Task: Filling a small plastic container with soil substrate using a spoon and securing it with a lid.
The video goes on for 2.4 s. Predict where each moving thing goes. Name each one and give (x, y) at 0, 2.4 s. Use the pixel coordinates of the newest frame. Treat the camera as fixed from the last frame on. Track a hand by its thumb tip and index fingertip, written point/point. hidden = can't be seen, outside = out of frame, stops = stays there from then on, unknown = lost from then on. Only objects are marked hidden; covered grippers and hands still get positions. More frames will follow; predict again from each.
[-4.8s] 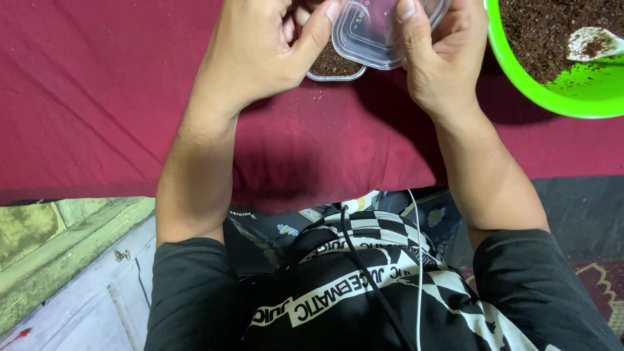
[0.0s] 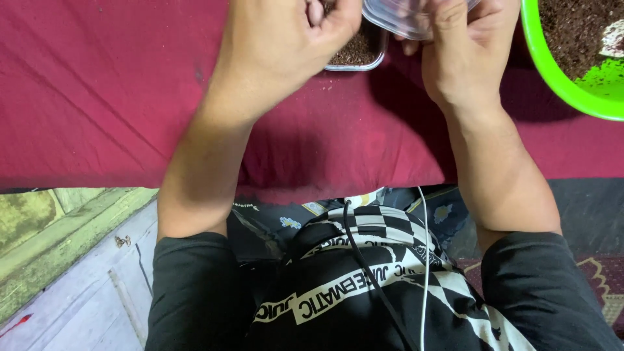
clear square plastic lid: (414, 4) (439, 6)
left hand: outside/(312, 23) (363, 1)/(365, 45)
right hand: outside/(431, 13) outside/(413, 4)

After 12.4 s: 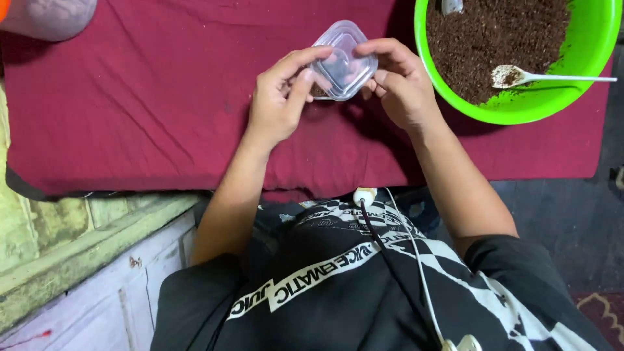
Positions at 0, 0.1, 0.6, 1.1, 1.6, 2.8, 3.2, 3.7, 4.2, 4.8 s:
clear square plastic lid: (342, 60) (346, 60) (344, 57) (346, 70) (334, 74) (326, 78) (326, 79) (326, 76) (326, 76) (339, 80)
left hand: (310, 71)/(329, 52) (320, 70)/(333, 49) (324, 80)/(311, 37) (332, 103)/(314, 51) (326, 97)/(304, 49) (318, 107)/(302, 55) (321, 109)/(303, 60) (320, 103)/(307, 53) (317, 98)/(307, 52) (334, 112)/(310, 55)
right hand: (372, 76)/(360, 52) (372, 74)/(368, 51) (375, 67)/(370, 45) (370, 81)/(364, 46) (354, 92)/(361, 47) (329, 112)/(341, 48) (331, 112)/(339, 50) (332, 110)/(342, 47) (331, 110)/(342, 47) (374, 75)/(354, 39)

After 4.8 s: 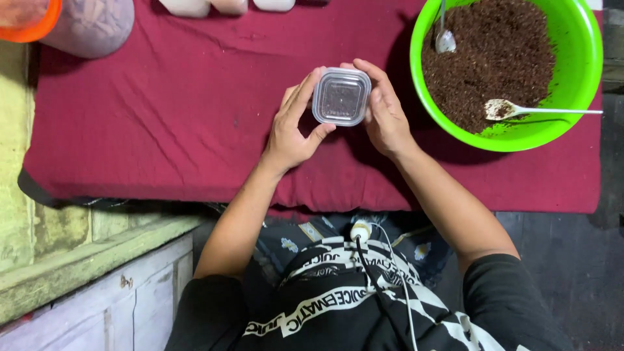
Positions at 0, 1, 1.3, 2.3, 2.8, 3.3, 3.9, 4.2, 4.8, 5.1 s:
clear square plastic lid: (341, 97) (351, 90) (351, 91) (351, 90) (344, 94) (346, 84) (347, 85) (340, 91) (352, 75) (353, 84)
small plastic container of soil: (341, 99) (350, 96) (350, 98) (350, 96) (343, 101) (346, 91) (346, 91) (340, 97) (351, 82) (352, 91)
left hand: (335, 126)/(316, 73) (328, 69)/(348, 66) (328, 70)/(349, 69) (328, 70)/(348, 67) (330, 67)/(335, 70) (322, 63)/(340, 63) (325, 59)/(336, 67) (327, 57)/(338, 70) (359, 113)/(341, 41) (352, 109)/(347, 61)
right hand: (374, 92)/(356, 63) (380, 70)/(358, 70) (378, 70)/(356, 75) (380, 64)/(357, 69) (368, 70)/(344, 68) (372, 70)/(350, 63) (372, 69)/(351, 59) (364, 77)/(349, 73) (376, 69)/(372, 74) (357, 72)/(361, 57)

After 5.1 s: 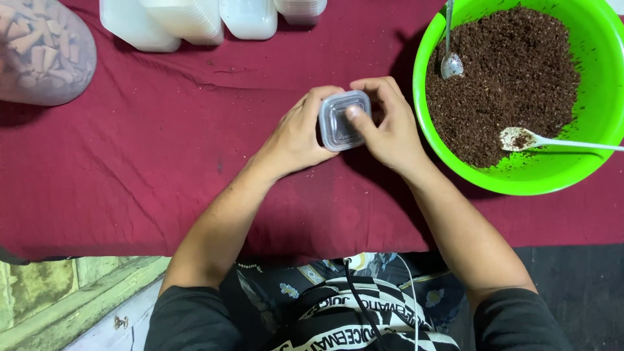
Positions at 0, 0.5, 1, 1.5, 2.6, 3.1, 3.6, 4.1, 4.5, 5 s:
clear square plastic lid: (346, 120) (347, 125) (345, 126) (322, 107) (325, 109) (329, 115) (334, 116) (331, 114) (329, 113) (325, 120)
small plastic container of soil: (345, 123) (345, 128) (344, 129) (323, 110) (327, 112) (328, 119) (333, 119) (332, 117) (329, 116) (326, 123)
left hand: (347, 145)/(337, 93) (350, 144)/(334, 108) (350, 147)/(334, 111) (332, 137)/(321, 69) (331, 136)/(332, 80) (338, 145)/(334, 79) (344, 139)/(336, 91) (342, 139)/(332, 88) (344, 152)/(330, 81) (351, 148)/(340, 92)
right hand: (350, 109)/(354, 90) (337, 116)/(353, 97) (331, 116)/(354, 95) (334, 139)/(333, 113) (335, 129)/(331, 129) (345, 122)/(347, 96) (347, 113)/(356, 99) (354, 108)/(362, 90) (352, 110)/(359, 83) (347, 117)/(348, 103)

